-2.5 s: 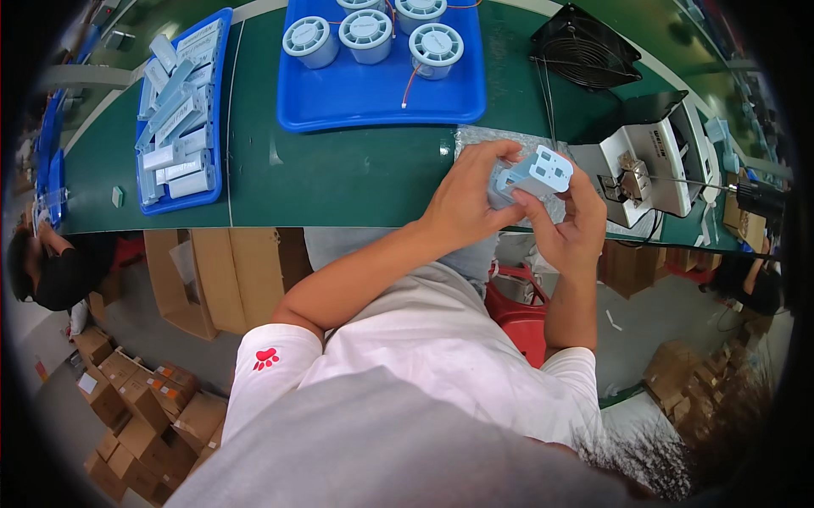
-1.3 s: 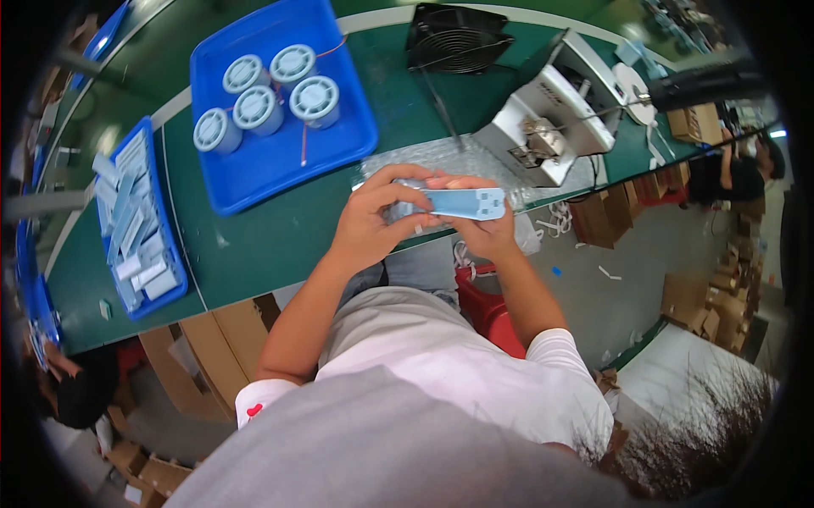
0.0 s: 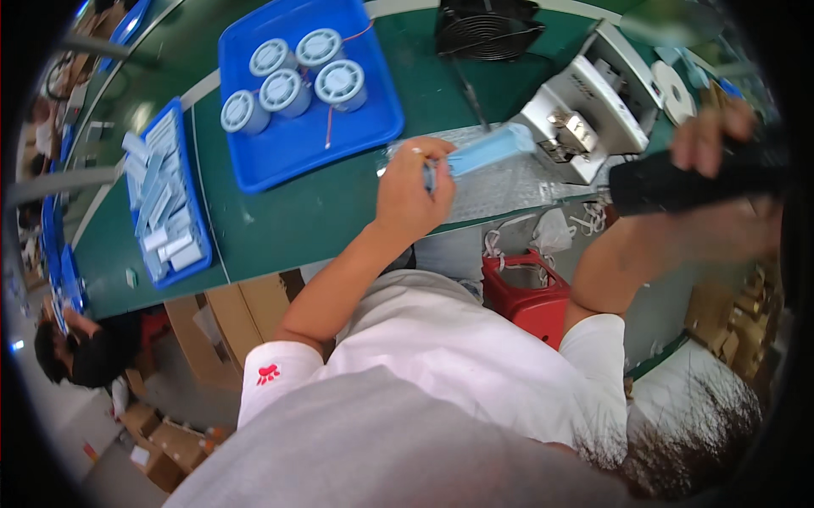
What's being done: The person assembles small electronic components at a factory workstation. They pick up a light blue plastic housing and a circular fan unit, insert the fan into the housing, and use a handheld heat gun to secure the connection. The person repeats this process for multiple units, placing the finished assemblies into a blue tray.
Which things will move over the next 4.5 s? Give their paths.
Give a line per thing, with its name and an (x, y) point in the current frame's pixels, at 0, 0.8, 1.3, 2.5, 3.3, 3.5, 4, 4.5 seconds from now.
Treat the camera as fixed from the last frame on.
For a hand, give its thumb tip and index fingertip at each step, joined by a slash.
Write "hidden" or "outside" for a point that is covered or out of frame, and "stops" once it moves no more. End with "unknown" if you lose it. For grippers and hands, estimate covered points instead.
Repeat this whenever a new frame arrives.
light blue fan head with handle: (481, 152) (487, 173) (484, 159) (492, 171) (492, 177) (477, 172) (475, 161) (492, 175)
black electric screwdriver: (693, 178) (639, 123) (660, 118) (659, 137) (656, 163) (650, 159) (702, 101) (687, 198)
left hand: (441, 162)/(441, 154) (440, 170)/(455, 162) (438, 167)/(452, 157) (448, 164)/(460, 168) (444, 163)/(458, 168) (436, 159)/(450, 163) (430, 156)/(447, 160) (443, 164)/(458, 166)

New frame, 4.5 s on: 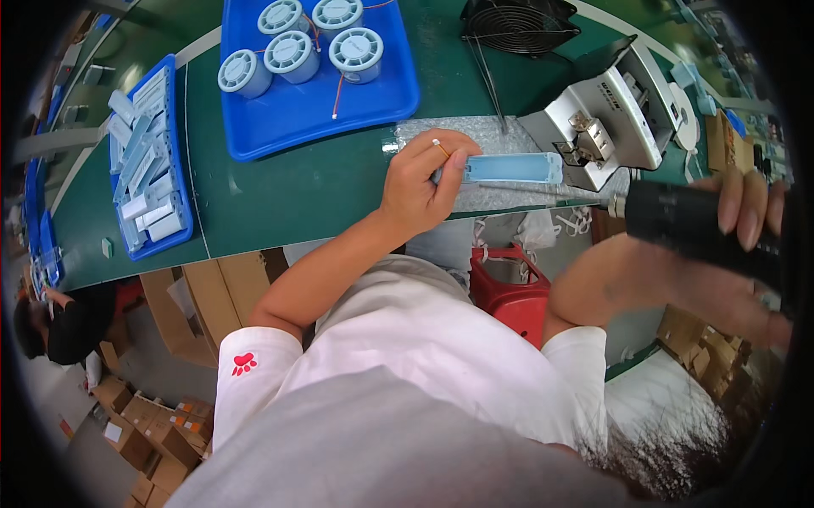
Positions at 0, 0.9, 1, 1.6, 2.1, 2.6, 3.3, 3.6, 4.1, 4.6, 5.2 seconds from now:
light blue fan head with handle: (506, 169) (519, 184) (519, 186) (500, 146) outside outside stops
black electric screwdriver: (702, 229) (684, 183) (682, 185) (717, 170) (743, 142) (746, 139) stops
light blue plastic handle housing: hidden hidden hidden hidden hidden hidden (126, 118) (105, 98) (475, 130) (481, 122) (494, 139)
round light blue fan unit: (244, 74) (244, 74) (244, 74) (244, 74) (244, 74) (244, 74) (244, 74) (244, 74) (250, 70) (322, 138) (359, 149)
left hand: (459, 151)/(473, 154) (466, 157)/(476, 159) (466, 158)/(476, 161) (448, 156)/(450, 157) outside (148, 47)/(124, 54) (135, 113)/(119, 114) (114, 99)/(96, 96) (264, 61)/(240, 42) (286, 110)/(308, 104) (396, 155)/(395, 145)

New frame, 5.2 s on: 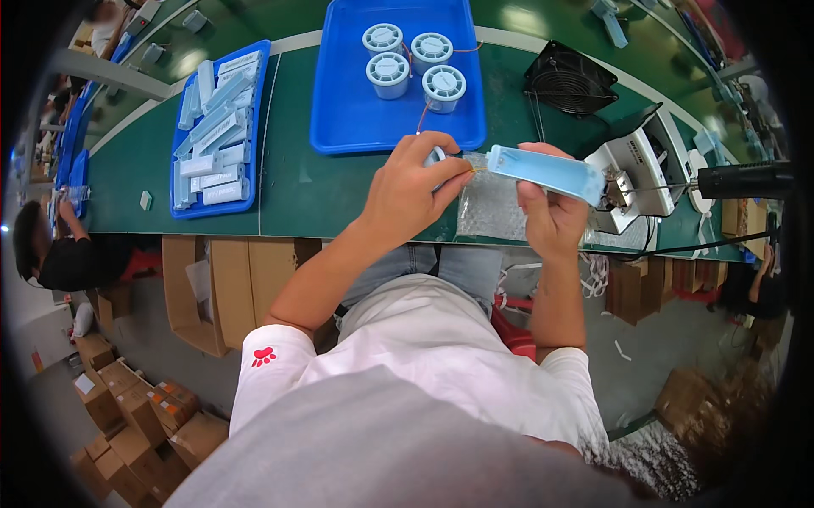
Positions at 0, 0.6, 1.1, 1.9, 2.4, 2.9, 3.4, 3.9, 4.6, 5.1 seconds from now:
black electric screwdriver: (745, 180) (745, 180) (745, 180) (745, 180) (745, 180) (745, 180) (749, 248) (734, 189) (741, 203) (745, 183)
light blue plastic handle housing: (544, 173) (512, 177) (517, 182) (520, 186) (523, 199) (528, 206) (550, 206) (546, 200) stops
round light blue fan unit: (432, 165) (458, 188) (471, 198) (491, 191) (485, 198) (486, 198) (502, 200) (498, 196) stops
left hand: (461, 177)/(463, 169) (484, 221)/(481, 157) (488, 212)/(496, 160) (502, 205)/(502, 169) (500, 212)/(504, 199) (505, 206)/(505, 195) (518, 192)/(520, 190) (513, 188)/(513, 184) stops
right hand: (526, 181)/(527, 155) (486, 194)/(488, 174) (479, 202)/(488, 182) (504, 204)/(508, 183) (508, 211)/(512, 185) (583, 223)/(605, 198) unknown

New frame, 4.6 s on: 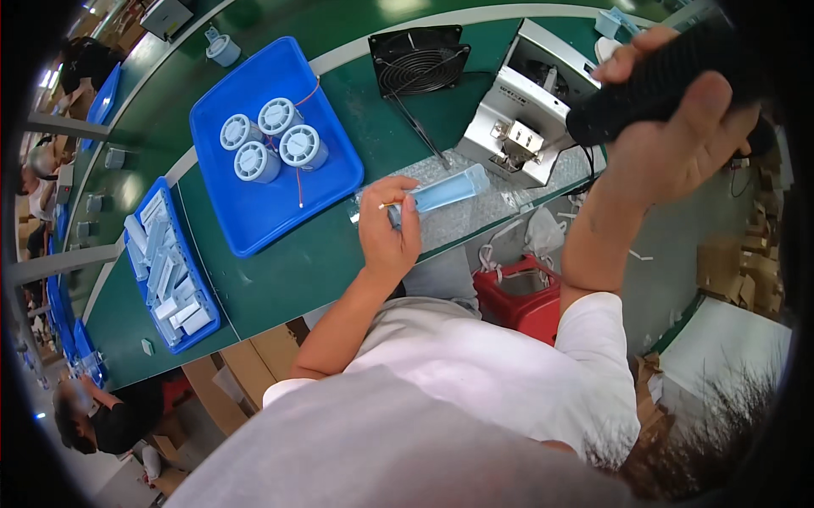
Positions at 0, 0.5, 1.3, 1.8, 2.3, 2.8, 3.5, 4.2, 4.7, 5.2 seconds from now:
black electric screwdriver: (655, 84) (648, 56) (577, 98) (561, 104) (604, 114) (685, 148) (654, 60) (574, 81) (556, 98) (577, 81)
light blue plastic handle housing: (445, 192) (444, 193) (441, 183) (441, 185) (443, 188) (429, 178) (432, 184) (434, 180) (433, 180) (425, 173)
right hand: (718, 89)/(695, 41) (676, 71)/(674, 24) (720, 155)/(611, 18) (689, 150)/(574, 22) (670, 174)/(555, 82) (754, 187)/(703, 66) (678, 73)/(672, 26) (703, 147)/(595, 14) (689, 161)/(564, 11) (644, 141)/(569, 36)

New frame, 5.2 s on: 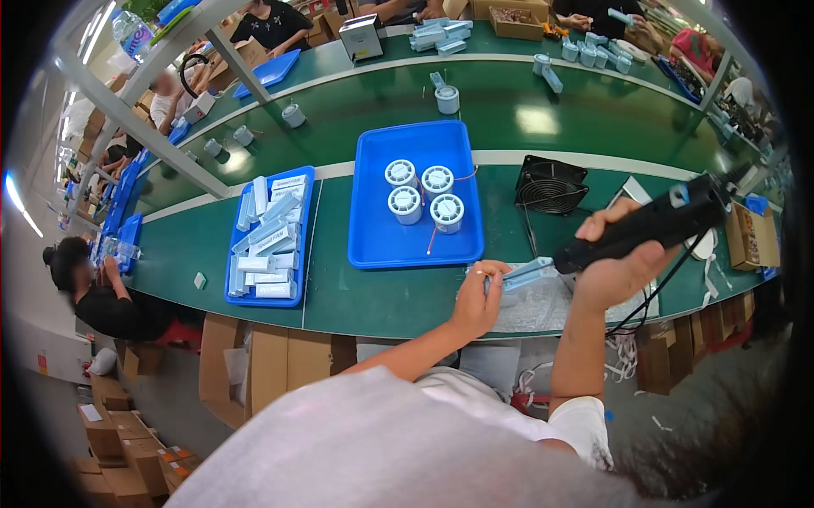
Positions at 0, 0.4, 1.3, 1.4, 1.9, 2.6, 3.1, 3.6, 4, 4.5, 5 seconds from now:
black electric screwdriver: (646, 227) (709, 233) (686, 235) (648, 223) (622, 236) (713, 260) (714, 211) stops
light blue plastic handle housing: (527, 274) (525, 276) (534, 284) (533, 282) (536, 287) (526, 269) (500, 252) (511, 298) (508, 295) (517, 294) (515, 308)
round light blue fan unit: (490, 286) (491, 290) (494, 290) (490, 289) (492, 293) (499, 293) (489, 298) (476, 314) (471, 309) (470, 302) (473, 302)
left hand: (499, 278)/(500, 277) (498, 277)/(498, 277) (501, 280)/(503, 278) (501, 280)/(503, 279) (502, 285)/(504, 282) (499, 274)/(499, 273) (482, 265)/(488, 269) (482, 292)/(482, 290) (475, 290)/(475, 287) (487, 301)/(484, 291) (487, 320)/(476, 274)
right hand: (667, 258)/(649, 198) (750, 241)/(741, 195) (738, 275)/(679, 192) (733, 263)/(675, 171) (705, 271)/(647, 181) (747, 293)/(725, 211) (689, 223)/(718, 222) (510, 311)/(530, 273) (510, 307)/(526, 278) (513, 307)/(528, 276) (508, 321)/(516, 300)

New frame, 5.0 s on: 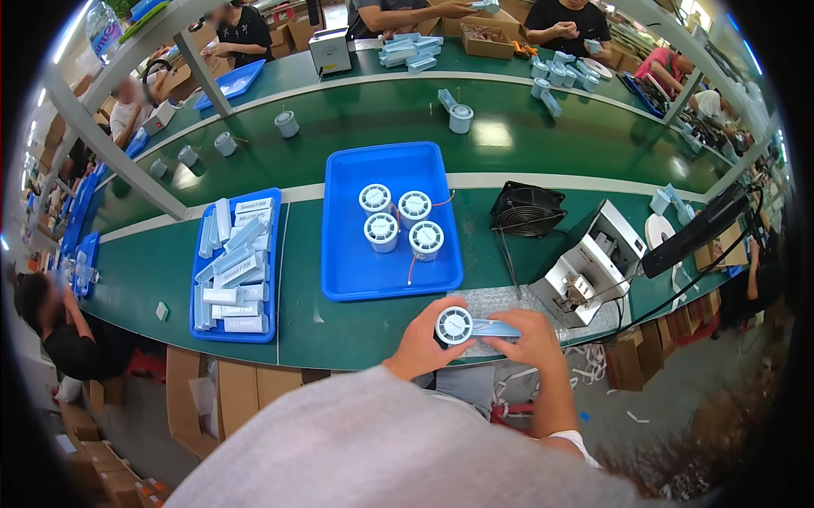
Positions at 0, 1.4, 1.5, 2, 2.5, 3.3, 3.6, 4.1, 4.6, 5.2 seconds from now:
light blue plastic handle housing: (496, 329) (452, 182) (424, 152) (396, 112) (391, 126) (395, 119) stops
round light blue fan unit: (454, 326) (405, 159) (391, 135) (381, 104) (381, 108) (384, 99) stops
small black earbud: hidden hidden hidden hidden hidden hidden hidden (520, 299) (480, 299) (481, 297)
left hand: (470, 343)/(457, 299) (352, 309)/(338, 286) (336, 307)/(327, 289) (328, 324)/(325, 311) (330, 322)/(328, 309) outside outside (194, 481)/(171, 475) (305, 284)/(300, 278) (332, 284)/(332, 276)
right hand: (489, 342)/(496, 322) (449, 184)/(442, 176) (423, 151)/(421, 147) (390, 115)/(400, 109) (383, 137)/(398, 125) outside outside (513, 312)/(526, 294) (480, 306)/(484, 297) (481, 307)/(483, 296)

